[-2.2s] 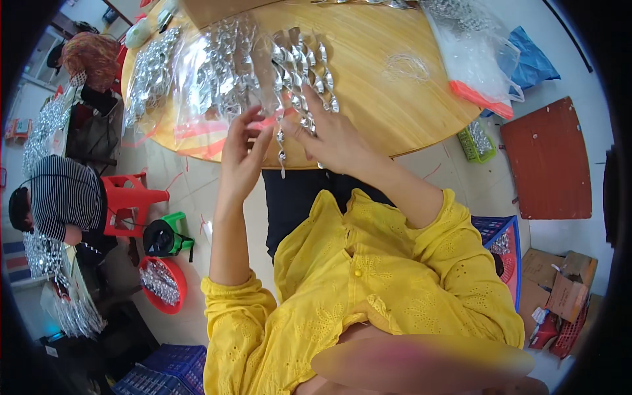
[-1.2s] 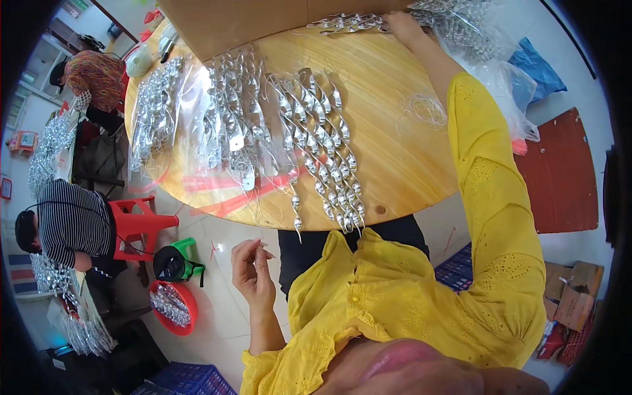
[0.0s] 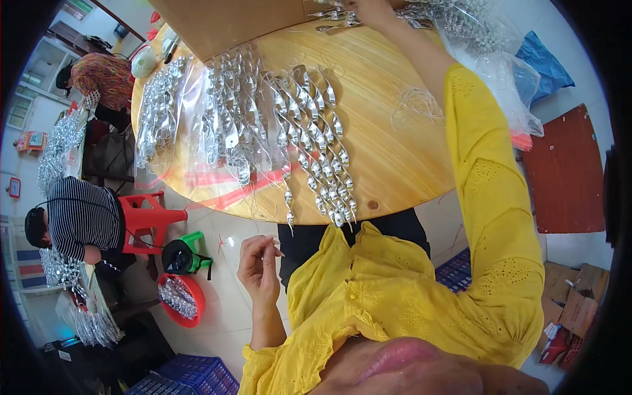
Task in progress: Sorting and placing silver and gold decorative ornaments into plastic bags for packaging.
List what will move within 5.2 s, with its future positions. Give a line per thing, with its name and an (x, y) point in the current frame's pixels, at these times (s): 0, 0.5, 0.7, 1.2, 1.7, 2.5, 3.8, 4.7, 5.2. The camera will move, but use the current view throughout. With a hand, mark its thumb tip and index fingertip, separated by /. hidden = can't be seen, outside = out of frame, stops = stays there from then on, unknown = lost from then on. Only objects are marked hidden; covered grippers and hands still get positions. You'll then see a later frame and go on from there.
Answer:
single silver spiral ornament: (363, 9) (419, 154) (334, 256) (255, 270) (315, 263) (316, 255) (317, 265) stops
thin clear hanging string: hidden hidden hidden hidden hidden (334, 209) (324, 235) (337, 217) (331, 209)
left hand: (274, 246)/(275, 238) (290, 254)/(303, 229) (258, 222)/(288, 187) (234, 242)/(252, 237) (320, 239)/(331, 226) (314, 219)/(325, 203) (315, 227)/(333, 213) (318, 220)/(321, 216) (323, 198)/(328, 198)
right hand: (359, 6)/(360, 6) (439, 164)/(423, 147) (364, 279)/(354, 276) (435, 116)/(438, 113) (407, 109)/(409, 103) (350, 222)/(348, 215) (338, 236)/(346, 188) (362, 223)/(357, 214) (356, 207)/(353, 199)

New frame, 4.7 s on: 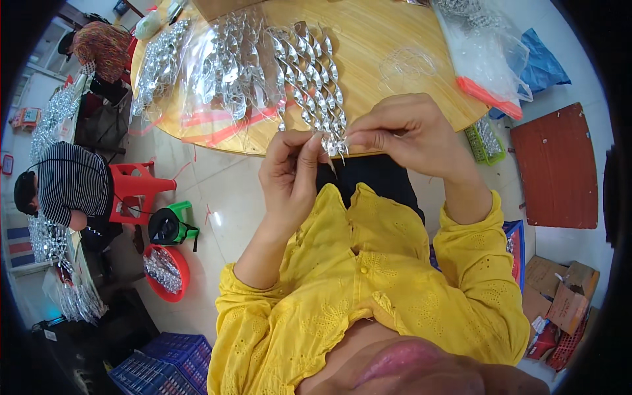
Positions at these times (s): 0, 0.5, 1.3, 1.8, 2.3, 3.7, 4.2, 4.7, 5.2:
single silver spiral ornament: (311, 198) (310, 194) (312, 199) hidden hidden hidden (269, 171) (372, 77) (350, 86)
thin clear hanging string: (337, 139) (330, 130) (341, 122) (333, 147) (338, 136) (333, 176) hidden hidden hidden
left hand: (317, 143)/(319, 140) (323, 120)/(327, 122) (342, 130)/(345, 129) (320, 141)/(320, 116) (333, 150)/(341, 143) (268, 205)/(281, 213) (243, 95)/(267, 92) (296, 111)/(278, 108) (298, 139)/(284, 121)
right hand: (362, 146)/(357, 136) (357, 128)/(354, 116) (356, 121)/(352, 107) (353, 145)/(374, 132) (355, 158)/(337, 135) (401, 94)/(401, 95) (358, 179)/(351, 124) (369, 76)/(374, 65) (345, 83)/(353, 58)

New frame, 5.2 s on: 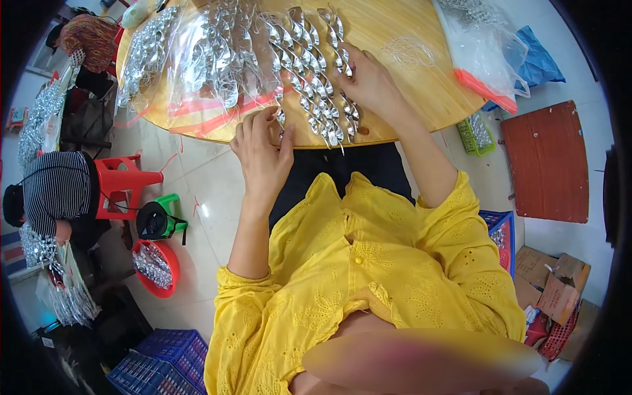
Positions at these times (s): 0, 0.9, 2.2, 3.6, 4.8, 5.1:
bunch of silver spiral ornaments: (307, 74) (307, 74) (318, 80) outside (291, 155) (296, 121)
clear plastic bag of spiral ornaments: (225, 56) (225, 56) (225, 56) (225, 56) (236, 58) (245, 54)
right hand: (341, 72)/(349, 46) (337, 81)/(348, 79) (359, 88)/(336, 62) outside (274, 130)/(269, 134) (275, 91)/(274, 99)

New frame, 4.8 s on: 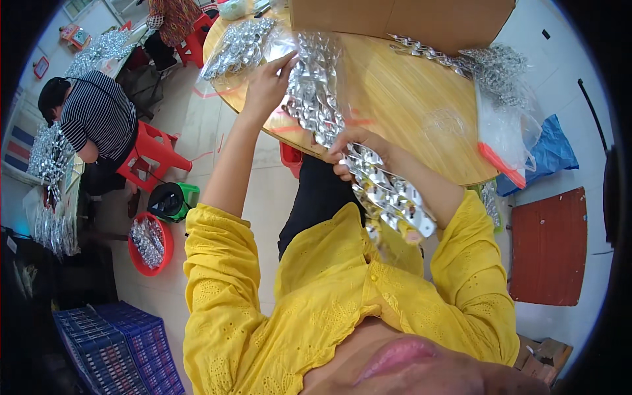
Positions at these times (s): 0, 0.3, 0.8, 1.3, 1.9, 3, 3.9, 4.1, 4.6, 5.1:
bunch of silver spiral ornaments: (357, 158) (359, 143) (358, 149) (356, 143) (354, 140) (360, 153) (355, 155) (356, 151) (359, 151) (338, 136)
clear plastic bag of spiral ornaments: (314, 84) (322, 84) (322, 82) (324, 82) (315, 81) (322, 82) (320, 82) (321, 81) (326, 79) (312, 81)
left hand: (296, 65)/(296, 57) (303, 82)/(303, 72) (312, 69)/(306, 59) (324, 65)/(321, 57) (335, 78)/(340, 66) (310, 94)/(305, 75) (325, 72)/(328, 67) (320, 76)/(324, 70) (340, 90)/(345, 85) (306, 137)/(308, 98)
right hand: (337, 145)/(331, 148) (341, 120)/(337, 125) (337, 127)/(335, 128) (337, 120)/(337, 123) (326, 119)/(326, 126) (337, 137)/(331, 134) (334, 138)/(329, 128) (337, 133)/(340, 114) (347, 124)/(345, 93) (317, 118)/(325, 113)

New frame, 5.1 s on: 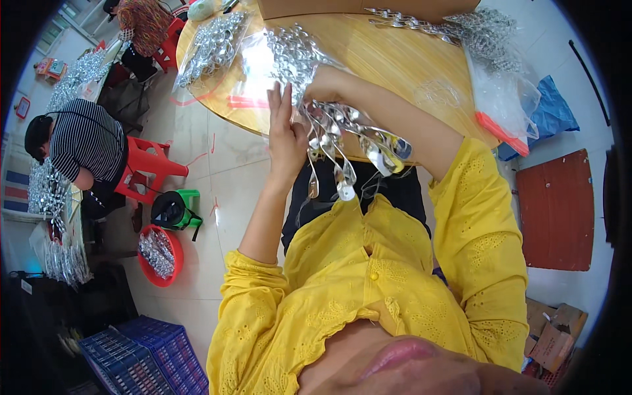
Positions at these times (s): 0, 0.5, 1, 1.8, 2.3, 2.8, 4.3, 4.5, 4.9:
clear plastic bag of spiral ornaments: (294, 67) (293, 71) (304, 80) (304, 87) (299, 2) (328, 29) (362, 24) (350, 25) (351, 26)
left hand: (296, 128)/(293, 86) (324, 121)/(294, 102) (325, 128)/(288, 106) (286, 131)/(261, 110) outside outside (317, 13)/outside (307, 15)/outside (309, 11)/outside
right hand: (306, 105)/(314, 98) (306, 86)/(317, 72) (366, 143)/(358, 112) (370, 110)/(370, 89) outside outside unknown

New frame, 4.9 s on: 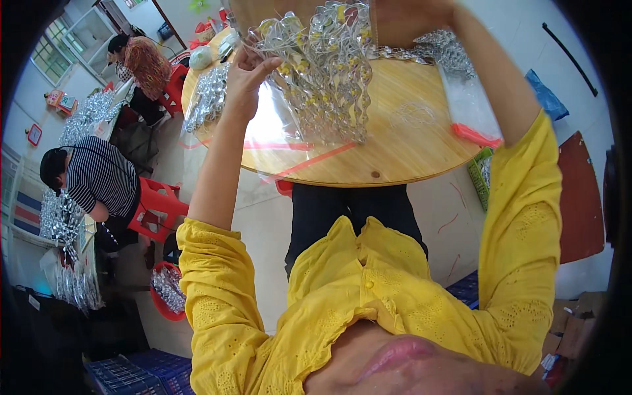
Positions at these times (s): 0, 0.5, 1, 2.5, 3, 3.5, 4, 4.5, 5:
clear plastic bag of spiral ornaments: (319, 69) (314, 61) (330, 144) (339, 179) (346, 176) (339, 177) (339, 179) (341, 180) (344, 186)
red peel-off sealing strip: hidden hidden (301, 42) (342, 87) (389, 74) hidden hidden hidden hidden
left hand: (281, 63)/(264, 36) (364, 103)/(281, 45) (312, 159)/(317, 131) (281, 130)/(280, 111) (266, 125)/(276, 105) (268, 126)/(281, 112) (270, 138)/(280, 128) (276, 140)/(267, 124) (310, 188)/(314, 167)
right hand: outside outside (376, 85)/(364, 71) (290, 125)/(283, 115) (432, 10)/(427, 8) (370, 106)/(370, 98) (390, 112)/(381, 108) (386, 117)/(382, 105) (377, 227)/(387, 174)

